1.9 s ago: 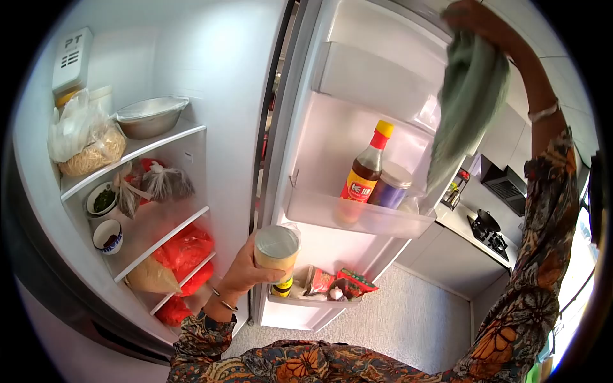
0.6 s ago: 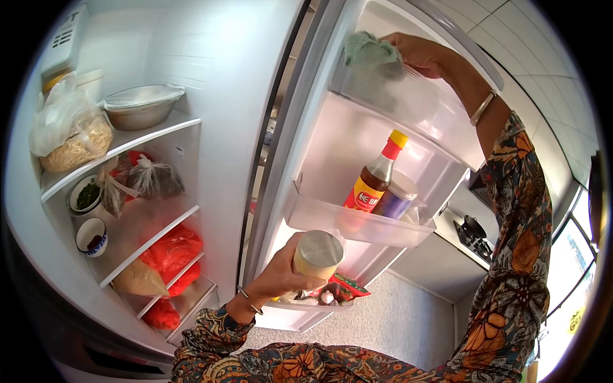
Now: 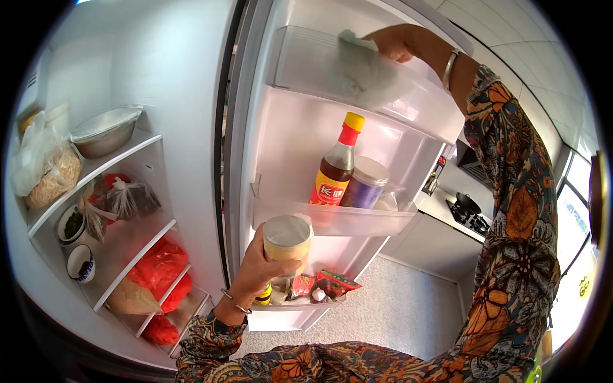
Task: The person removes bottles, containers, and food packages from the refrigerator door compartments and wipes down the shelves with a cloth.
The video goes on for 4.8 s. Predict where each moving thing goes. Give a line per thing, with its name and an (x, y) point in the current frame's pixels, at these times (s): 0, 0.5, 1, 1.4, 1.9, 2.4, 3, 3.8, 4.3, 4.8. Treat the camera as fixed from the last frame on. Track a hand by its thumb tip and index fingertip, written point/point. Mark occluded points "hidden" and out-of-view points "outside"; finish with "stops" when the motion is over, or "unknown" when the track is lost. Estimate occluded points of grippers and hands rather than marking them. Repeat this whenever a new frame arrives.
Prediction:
green cleaning cloth: (366, 67) (438, 98) (347, 69) (436, 101) (326, 33) (384, 43) (336, 15) (304, 43) (307, 56) (314, 55)
yellow can: (286, 244) (292, 249) (300, 245) (303, 242) (303, 246) (295, 254) (310, 251) (307, 253) stops
left hand: (299, 265)/(286, 227) (306, 266)/(290, 232) (316, 260)/(296, 227) (319, 257)/(298, 223) (318, 259)/(299, 227) (309, 265)/(292, 235) (324, 267)/(308, 232) (319, 272)/(305, 235) stops
right hand: (365, 80)/(341, 65) (437, 93)/(433, 94) (351, 48)/(334, 45) (448, 98)/(441, 98) (327, 32)/(316, 11) (411, 54)/(393, 36) (358, 3)/outside (318, 22)/(313, 26) (317, 37)/(314, 46) (311, 32)/(308, 40)

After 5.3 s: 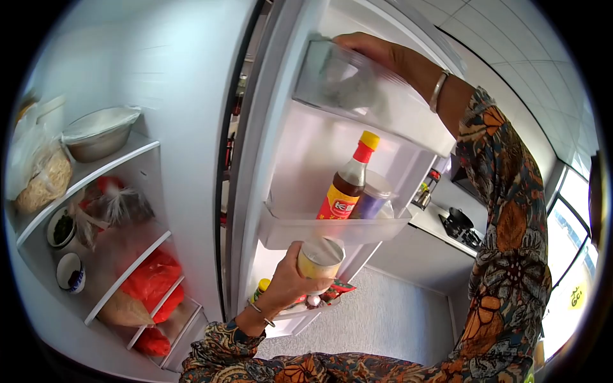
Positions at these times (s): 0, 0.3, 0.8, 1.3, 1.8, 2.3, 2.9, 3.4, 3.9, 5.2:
green cleaning cloth: (343, 79) (372, 90) (434, 128) (456, 140) (488, 100) (441, 126) (453, 128) (486, 124) (422, 149) (370, 100)
yellow can: (319, 264) (318, 263) (324, 266) (338, 274) (332, 278) (333, 275) (325, 273) (325, 274) (330, 275) (307, 163)
left hand: (331, 281)/(317, 249) (332, 282)/(319, 247) (337, 284)/(317, 248) (352, 290)/(326, 259) (345, 294)/(320, 260) (346, 291)/(325, 258) (336, 289)/(315, 256) (337, 290)/(317, 257) (340, 289)/(321, 258) (320, 203)/(271, 127)
right hand: (330, 47)/(325, 60) (343, 68)/(338, 80) (415, 115)/(405, 109) (447, 118)/(431, 118) (499, 99)/(476, 73) (439, 121)/(424, 116) (453, 114)/(450, 107) (486, 77)/(479, 68) (425, 107)/(432, 99) (382, 44)/(331, 27)

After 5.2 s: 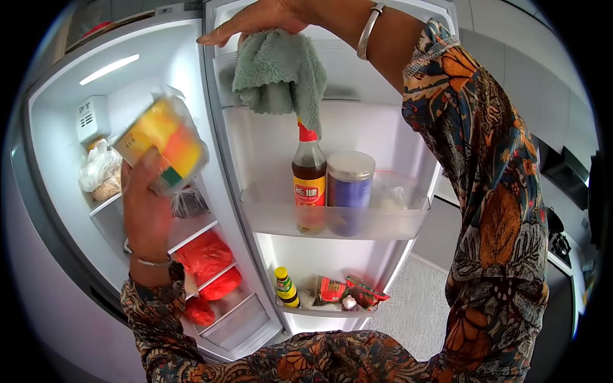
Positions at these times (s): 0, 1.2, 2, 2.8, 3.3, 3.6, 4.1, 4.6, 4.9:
green cleaning cloth: (280, 77) (411, 88) (436, 102) (435, 102) (434, 105) (435, 104) (434, 105) (439, 108) (443, 104)
yellow can: (163, 144) (232, 14) (269, 44) (270, 57) (261, 67) (260, 69) (260, 73) (257, 80) (257, 80)
left hand: (145, 158)/(148, 134) (237, 11)/(235, 7) (281, 40)/(278, 40) (282, 51)/(289, 49) (277, 64)/(273, 60) (271, 61)/(267, 67) (267, 61)/(267, 51) (256, 37)/(256, 23) (289, 138)/(281, 134)
right hand: (206, 50)/(225, 46) (376, 77)/(380, 70) (400, 82)/(405, 61) (400, 82)/(412, 83) (399, 81)/(410, 82) (400, 79)/(410, 81) (398, 79)/(409, 81) (413, 56)/(434, 66) (451, 22)/(445, 36)

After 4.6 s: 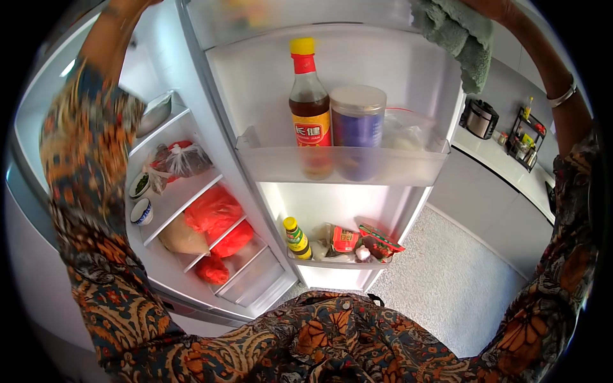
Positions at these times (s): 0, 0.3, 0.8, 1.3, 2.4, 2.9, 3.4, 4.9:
green cleaning cloth: (458, 36) (462, 34) (485, 103) (436, 218) (414, 230) (326, 245) (351, 252) (358, 263)
sesame oil bottle with red label and yellow cap: (310, 115) (310, 115) (311, 115) (304, 111) (295, 88) (314, 131) (317, 146) (314, 159)
left hand: outside (274, 65)/(266, 63) (327, 68)/(321, 76) (320, 66)/(319, 69) outside/(294, 3) (326, 60)/(318, 71) (333, 77)/(320, 91) (328, 85)/(318, 99)

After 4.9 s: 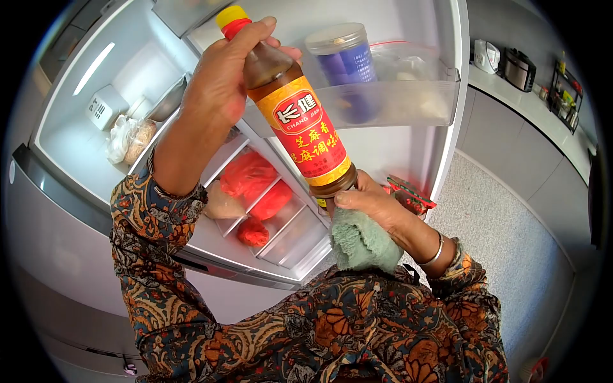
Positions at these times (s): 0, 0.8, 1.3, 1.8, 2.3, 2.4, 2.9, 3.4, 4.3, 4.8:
green cleaning cloth: (364, 241) (357, 232) (359, 228) (332, 232) (211, 68) (234, 94) (313, 143) (257, 146) (253, 106) (317, 54)
sesame oil bottle with red label and yellow cap: (293, 113) (284, 114) (284, 112) (223, 156) (226, 191) (229, 191) (237, 203) (243, 218) (246, 216) (220, 236)
left hand: (271, 21)/(271, 41) (250, 31)/(261, 49) (247, 23)/(270, 43) (191, 106)/(202, 108) (222, 159)/(231, 148) (227, 159)/(235, 146) (238, 171)/(242, 167) (246, 188)/(248, 185) (243, 181)/(246, 178) (218, 207)/(230, 189)
right hand: (332, 196)/(316, 182) (331, 190)/(311, 175) (351, 185)/(314, 176) (292, 210)/(293, 208) (177, 27)/(176, 8) (205, 64)/(194, 47) (288, 116)/(282, 113) (212, 59)/(198, 49) (228, 73)/(207, 69) (317, 19)/(270, 6)

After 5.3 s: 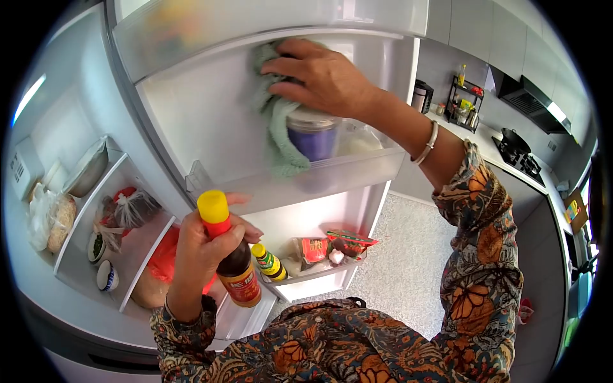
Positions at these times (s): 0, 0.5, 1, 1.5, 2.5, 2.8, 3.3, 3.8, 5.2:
green cleaning cloth: (278, 110) (238, 115) (428, 97) (320, 65) (380, 114) (379, 145) (370, 142) (354, 190) (223, 198)
sesame oil bottle with red label and yellow cap: (233, 259) (266, 248) (243, 236) (262, 209) (253, 207) (235, 219) (264, 223) (192, 241) (179, 259)
purple canister with pale lid: (312, 137) (312, 137) (312, 137) (299, 131) (285, 134) (282, 142) (316, 129) (299, 129) (299, 129)
left hand: (237, 229)/(245, 199) (289, 230)/(304, 201) (275, 196)/(276, 144) (298, 155)/(294, 114) (289, 154)/(289, 139) (253, 154)/(250, 139) (304, 157)/(299, 154) (199, 194)/(216, 155) (183, 229)/(195, 217)
right hand: (281, 88)/(273, 67) (248, 75)/(227, 63) (446, 66)/(445, 44) (311, 88)/(279, 81) (395, 101)/(386, 93) (367, 106)/(361, 93) (330, 112)/(332, 101) (298, 128)/(318, 127) (215, 192)/(212, 197)

